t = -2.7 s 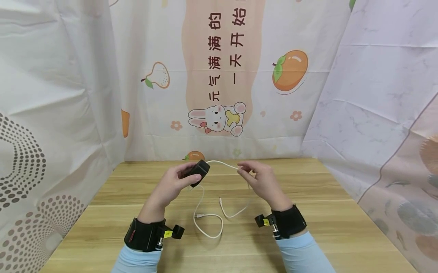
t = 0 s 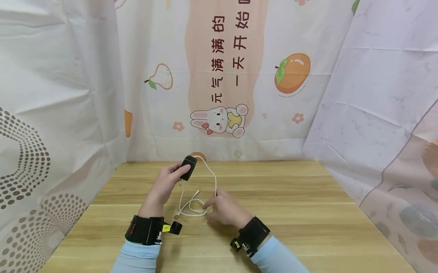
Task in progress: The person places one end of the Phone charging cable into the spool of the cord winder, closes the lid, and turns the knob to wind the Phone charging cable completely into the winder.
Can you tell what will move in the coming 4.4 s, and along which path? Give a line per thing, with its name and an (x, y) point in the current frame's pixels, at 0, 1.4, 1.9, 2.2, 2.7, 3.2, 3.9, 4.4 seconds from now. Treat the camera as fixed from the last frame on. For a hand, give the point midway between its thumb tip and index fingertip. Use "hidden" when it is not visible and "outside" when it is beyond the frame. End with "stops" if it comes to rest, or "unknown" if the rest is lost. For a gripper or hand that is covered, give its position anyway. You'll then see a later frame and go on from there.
black cord winder: (188, 167) (179, 167) (175, 169) (168, 168) (160, 167) (154, 167) (163, 168) (173, 173)
white charging cable: (215, 190) (222, 182) (224, 187) (221, 184) (219, 183) (217, 183) (219, 189) (217, 198)
left hand: (192, 165) (184, 166) (179, 167) (171, 166) (162, 165) (157, 164) (167, 167) (177, 172)
right hand: (209, 215) (238, 176) (250, 182) (256, 182) (262, 183) (271, 184) (265, 194) (259, 206)

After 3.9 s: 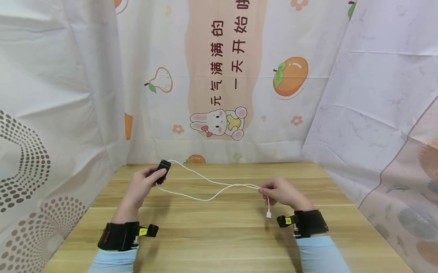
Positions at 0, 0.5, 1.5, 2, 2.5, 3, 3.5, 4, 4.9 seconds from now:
black cord winder: (163, 171) (173, 175) (183, 179) (195, 184) (206, 191) (210, 196) (205, 191) (204, 188) (197, 175)
white charging cable: (219, 191) (217, 200) (215, 197) (220, 210) (217, 214) (219, 214) (219, 210) (212, 220) (214, 216)
left hand: (167, 169) (177, 174) (189, 179) (201, 184) (213, 193) (218, 197) (212, 191) (210, 189) (201, 174)
right hand: (264, 195) (258, 208) (254, 185) (244, 178) (230, 186) (229, 194) (236, 188) (237, 187) (244, 177)

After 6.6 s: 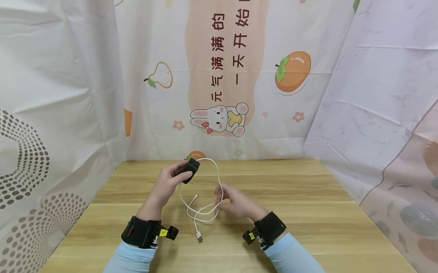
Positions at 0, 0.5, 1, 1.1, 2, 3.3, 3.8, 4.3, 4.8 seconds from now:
black cord winder: (190, 169) (187, 171) (182, 171) (182, 171) (169, 169) (150, 167) (146, 167) stops
white charging cable: (215, 206) (215, 193) (217, 185) (217, 185) (217, 180) stops
left hand: (194, 168) (192, 170) (188, 170) (187, 170) (173, 167) (153, 163) (148, 164) stops
right hand: (219, 203) (226, 189) (234, 184) (235, 183) (250, 179) (269, 181) (275, 179) (277, 180) (280, 179)

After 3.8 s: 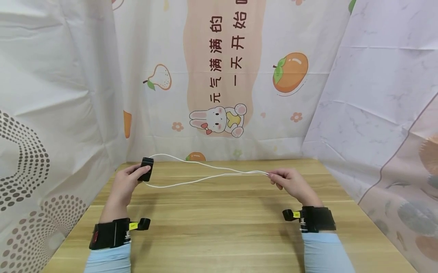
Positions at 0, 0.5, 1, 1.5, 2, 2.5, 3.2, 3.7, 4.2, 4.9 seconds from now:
black cord winder: (146, 168) (145, 168) (146, 169) (147, 169) (147, 169) (164, 170) (178, 175) (182, 172) (188, 173) (200, 179)
white charging cable: (214, 176) (213, 178) (214, 179) (215, 179) (214, 180) (210, 186) (212, 189) (217, 192) (218, 195) (223, 205)
left hand: (148, 165) (147, 165) (148, 165) (149, 166) (150, 165) (168, 169) (184, 173) (187, 171) (195, 173) (206, 181)
right hand: (273, 178) (276, 180) (279, 179) (279, 179) (272, 182) (260, 192) (253, 200) (256, 184) (252, 171) (243, 173)

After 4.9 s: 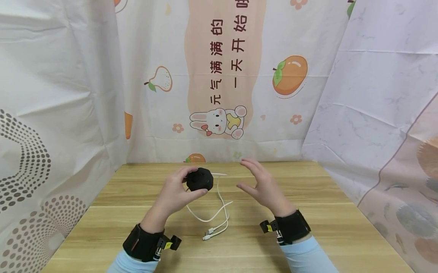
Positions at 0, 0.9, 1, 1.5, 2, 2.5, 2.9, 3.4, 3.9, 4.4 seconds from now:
black cord winder: (200, 180) (213, 192) (213, 192) (215, 190) (217, 189) (217, 190) (217, 192) (215, 191) (211, 191) (207, 190)
white charging cable: (223, 206) (221, 225) (222, 224) (220, 222) (220, 221) (222, 218) (214, 217) stops
left hand: (206, 182) (222, 194) (222, 194) (220, 191) (220, 191) (220, 196) (221, 197) (219, 194) (213, 189) (207, 185)
right hand: (243, 174) (226, 192) (226, 192) (227, 190) (230, 188) (229, 190) (227, 192) (228, 189) (230, 187) (235, 183)

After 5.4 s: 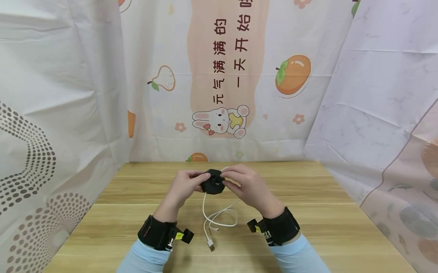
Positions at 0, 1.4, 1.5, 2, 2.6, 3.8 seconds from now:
white charging cable: (216, 215) (221, 213) (221, 213) (221, 219) (222, 211) (219, 199)
left hand: (212, 175) (219, 182) (219, 182) (219, 182) (221, 182) (214, 177)
right hand: (226, 181) (223, 190) (224, 190) (224, 190) (226, 188) (225, 184)

